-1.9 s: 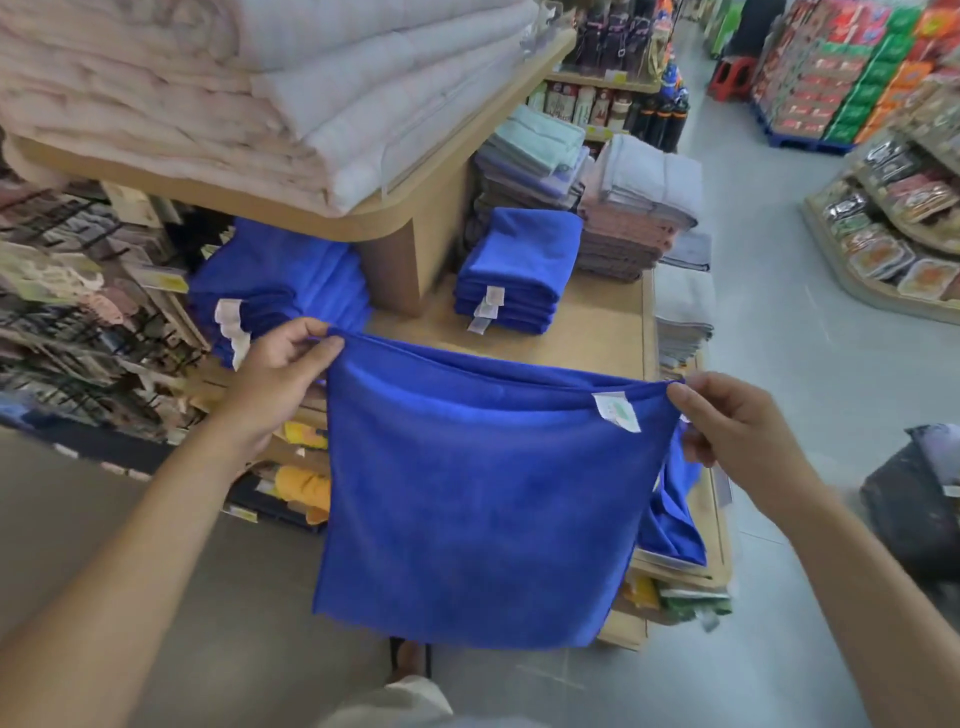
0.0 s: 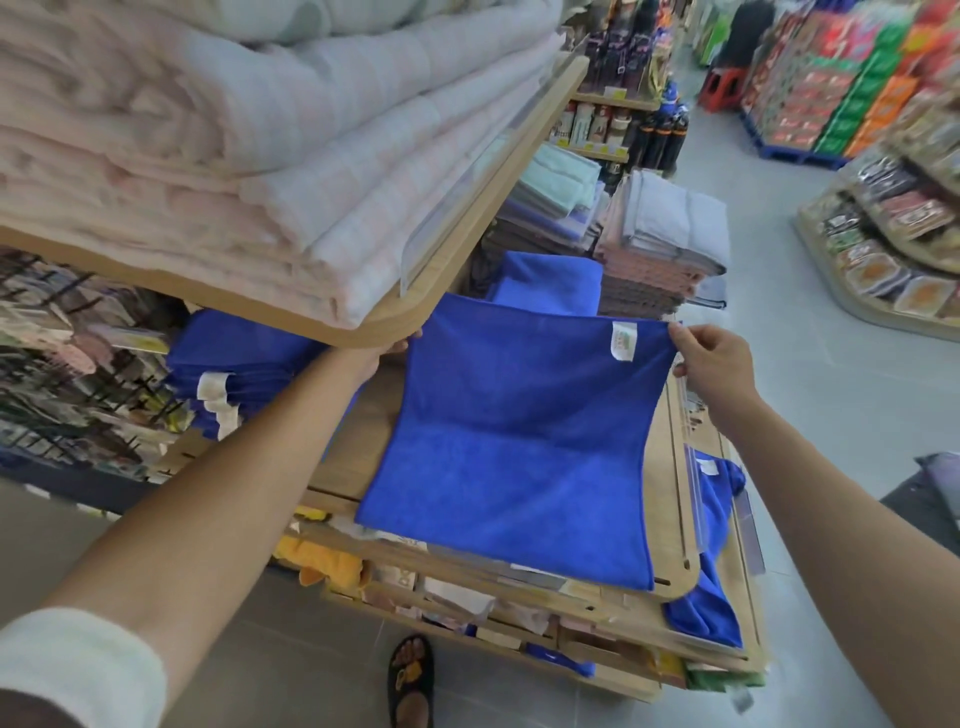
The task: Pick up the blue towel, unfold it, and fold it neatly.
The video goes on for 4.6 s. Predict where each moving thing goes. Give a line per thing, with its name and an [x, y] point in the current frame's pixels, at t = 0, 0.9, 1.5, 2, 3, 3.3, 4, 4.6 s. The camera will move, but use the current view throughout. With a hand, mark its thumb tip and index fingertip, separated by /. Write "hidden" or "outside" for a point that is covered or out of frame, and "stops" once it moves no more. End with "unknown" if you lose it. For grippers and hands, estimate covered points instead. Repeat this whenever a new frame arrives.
blue towel: [522, 443] [518, 507] [512, 501] [533, 470] [519, 452] [497, 461] [459, 455] [465, 456]
left hand: [399, 316]/[407, 323] [349, 508]/[373, 509] [467, 488]/[462, 444] [489, 455]/[481, 413] [519, 486]/[508, 435] [470, 447]/[477, 428] [406, 431]/[407, 407] [418, 445]/[412, 407]
right hand: [674, 324]/[669, 348] [637, 562]/[649, 576] [555, 507]/[595, 469] [599, 470]/[639, 444] [582, 395]/[583, 392] [507, 386]/[513, 382] [502, 398]/[508, 410] [469, 435]/[485, 419]

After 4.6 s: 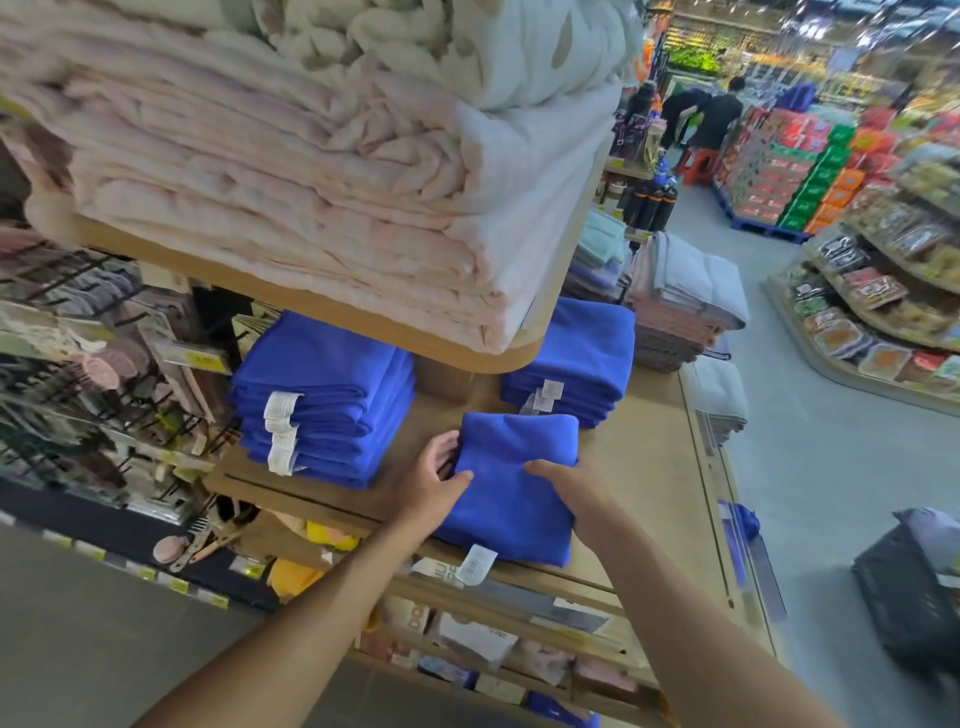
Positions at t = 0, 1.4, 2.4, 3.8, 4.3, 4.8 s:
blue towel: [513, 488] [583, 330] stops
blue towel: [738, 533] [738, 533] [748, 568] [655, 564] [652, 527] [650, 525]
left hand: [465, 476]/[458, 437] [599, 364]/[624, 356] [688, 480]/[688, 454] [582, 508]/[607, 501] [521, 636]/[519, 662] [548, 669]/[540, 654]
right hand: [522, 467]/[534, 452] [684, 362]/[682, 356] [744, 539]/[757, 551] [671, 458]/[678, 464] [617, 545]/[625, 520] [616, 546]/[627, 518]

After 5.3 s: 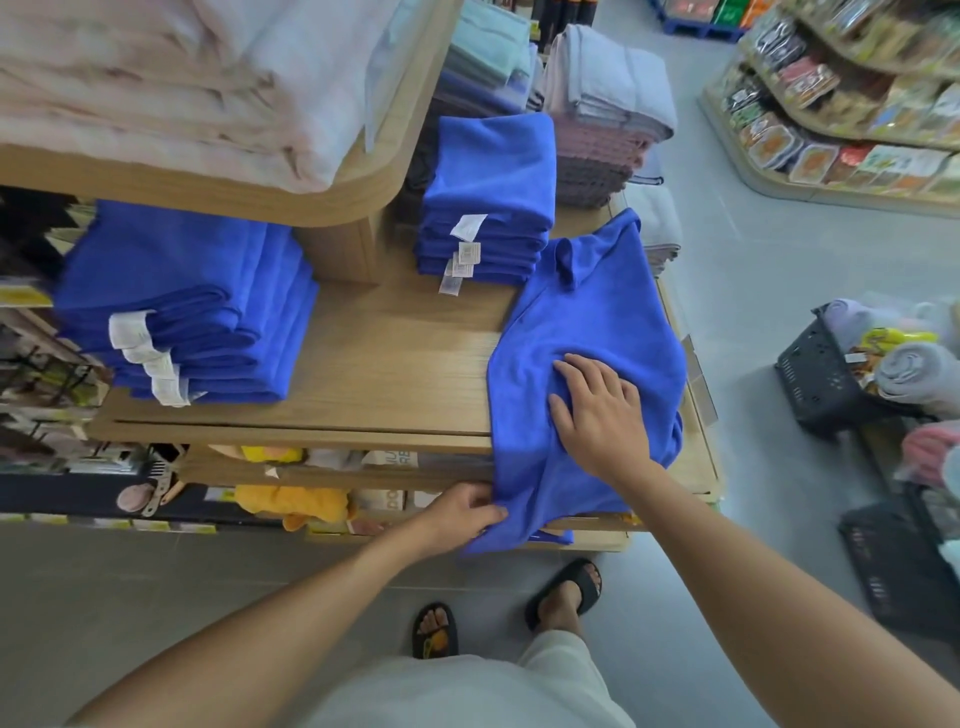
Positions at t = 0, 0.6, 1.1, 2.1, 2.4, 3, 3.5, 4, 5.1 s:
blue towel: [582, 375] [586, 356] [602, 350] [570, 372] [555, 402] [548, 405] [551, 399] [549, 405] [583, 381]
left hand: [507, 510]/[513, 510] [525, 371]/[547, 365] [536, 349]/[537, 352] [514, 330]/[511, 338] [505, 303]/[499, 329] [515, 306]/[525, 314] [441, 307]/[449, 324] [441, 315]/[443, 336] [452, 329]/[460, 326]
right hand: [557, 395]/[565, 366] [587, 388]/[585, 357] [610, 352]/[610, 349] [559, 421]/[528, 412] [541, 354]/[529, 346] [518, 300]/[532, 302] [582, 500]/[617, 510] [607, 520]/[610, 521] [719, 292]/[712, 288]

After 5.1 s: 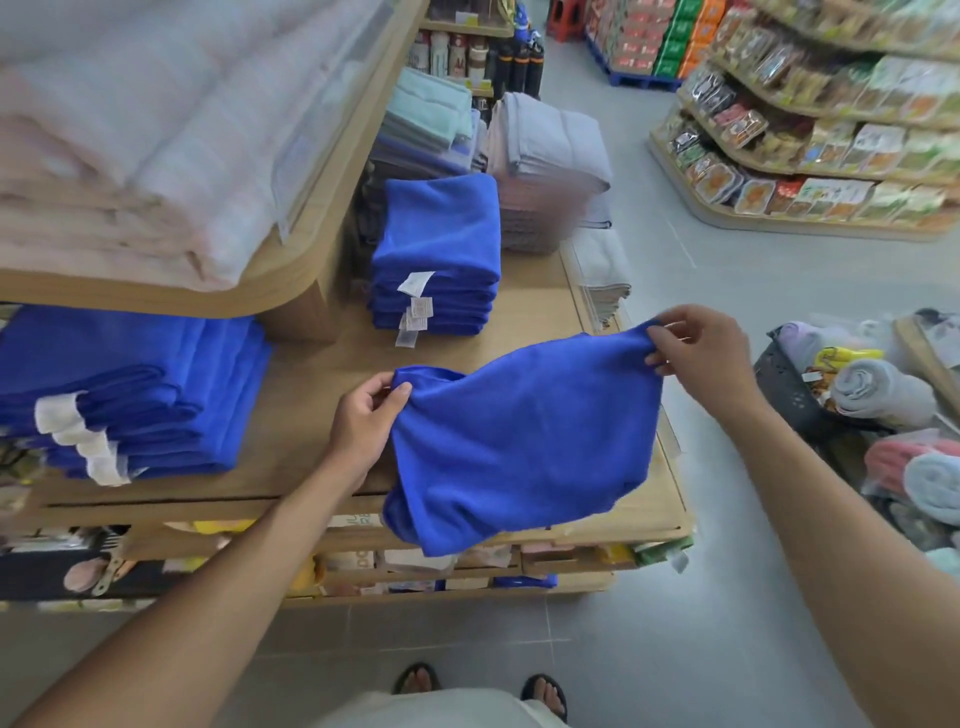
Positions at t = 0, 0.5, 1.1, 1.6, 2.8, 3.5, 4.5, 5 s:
blue towel: [525, 438] [522, 449] [521, 450] [522, 445] [518, 447] [522, 422] [642, 482] [573, 505]
left hand: [405, 385]/[413, 381] [425, 411]/[434, 403] [424, 408]/[433, 402] [420, 406]/[426, 398] [418, 406]/[423, 404] [390, 387]/[395, 393] [311, 295]/[360, 331] [257, 385]/[297, 399]
right hand: [658, 336]/[650, 333] [608, 370]/[600, 376] [597, 347]/[589, 355] [598, 354]/[576, 342] [578, 336]/[557, 313] [633, 296]/[630, 306] [938, 240]/[905, 265] [810, 324]/[801, 347]

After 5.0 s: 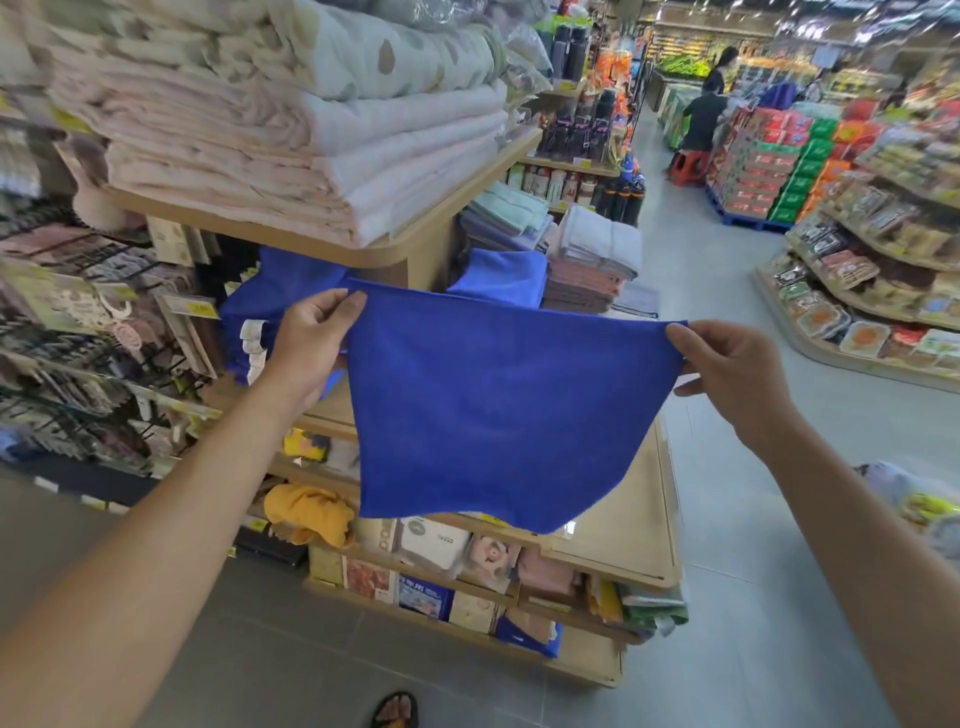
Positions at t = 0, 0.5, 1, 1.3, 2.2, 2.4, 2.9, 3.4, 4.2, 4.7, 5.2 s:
blue towel: [502, 405] [492, 389] [484, 365] [478, 387] [481, 416] [482, 410] [487, 413] [504, 399] [469, 409] [462, 396] [516, 265]
left hand: [358, 292]/[373, 302] [389, 279]/[388, 284] [390, 277]/[396, 278] [379, 327]/[385, 321] [441, 405]/[436, 377] [444, 397]/[439, 368] [468, 413]/[467, 381] [499, 410]/[500, 388] [429, 386]/[425, 365] [440, 370]/[426, 357] [474, 260]/[473, 251]
right hand: [674, 329]/[666, 342] [624, 307]/[620, 320] [598, 287]/[596, 293] [604, 354]/[600, 353] [502, 408]/[520, 393] [533, 405]/[552, 389] [545, 399]/[566, 404] [532, 345]/[541, 345] [511, 384]/[533, 386] [468, 377]/[480, 368] [534, 248]/[536, 252]

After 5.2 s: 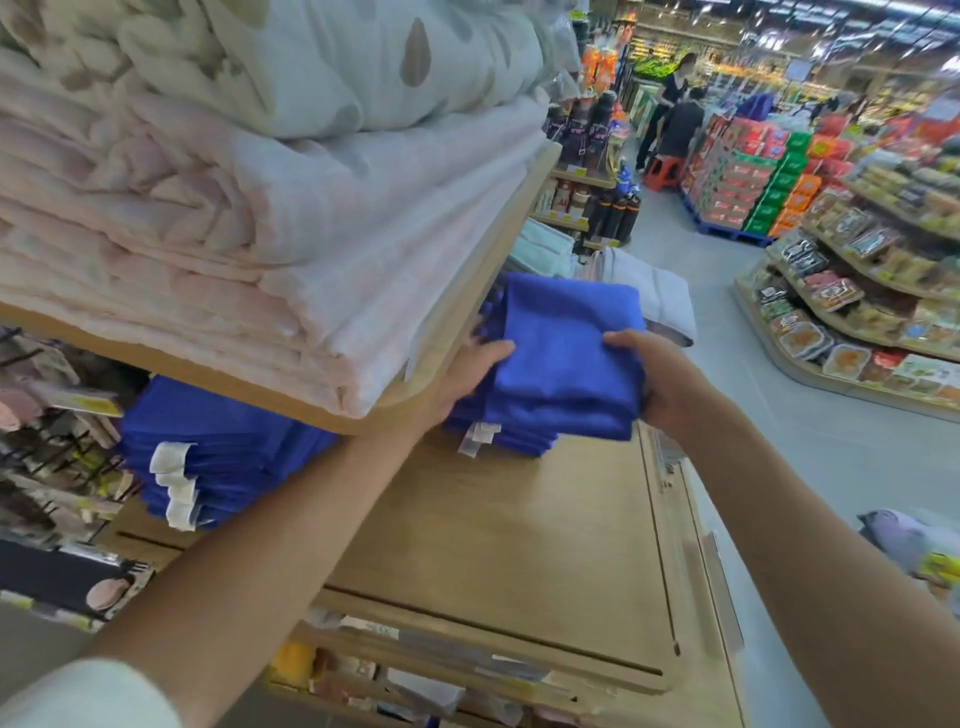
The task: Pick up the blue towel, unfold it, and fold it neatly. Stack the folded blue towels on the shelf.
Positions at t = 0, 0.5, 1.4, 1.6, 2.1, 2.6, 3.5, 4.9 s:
blue towel: [523, 362] [523, 362] [565, 385] [579, 410] [946, 572] outside outside [773, 252]
blue towel: [567, 356] [527, 334] [514, 375] [527, 395] [803, 505] outside outside [742, 272]
stack of folded blue towels: [502, 432] [502, 432] [535, 432] [553, 451] [823, 577] outside outside [744, 296]
left hand: [509, 347]/[503, 328] [526, 312]/[474, 299] [528, 377]/[506, 369] [536, 405]/[513, 383] [835, 519]/[793, 451] outside outside [749, 268]/[718, 267]
right hand: [597, 338]/[594, 336] [589, 341]/[571, 370] [562, 383]/[535, 392] [578, 407]/[562, 408] [915, 567]/[861, 525] outside outside [772, 259]/[745, 272]

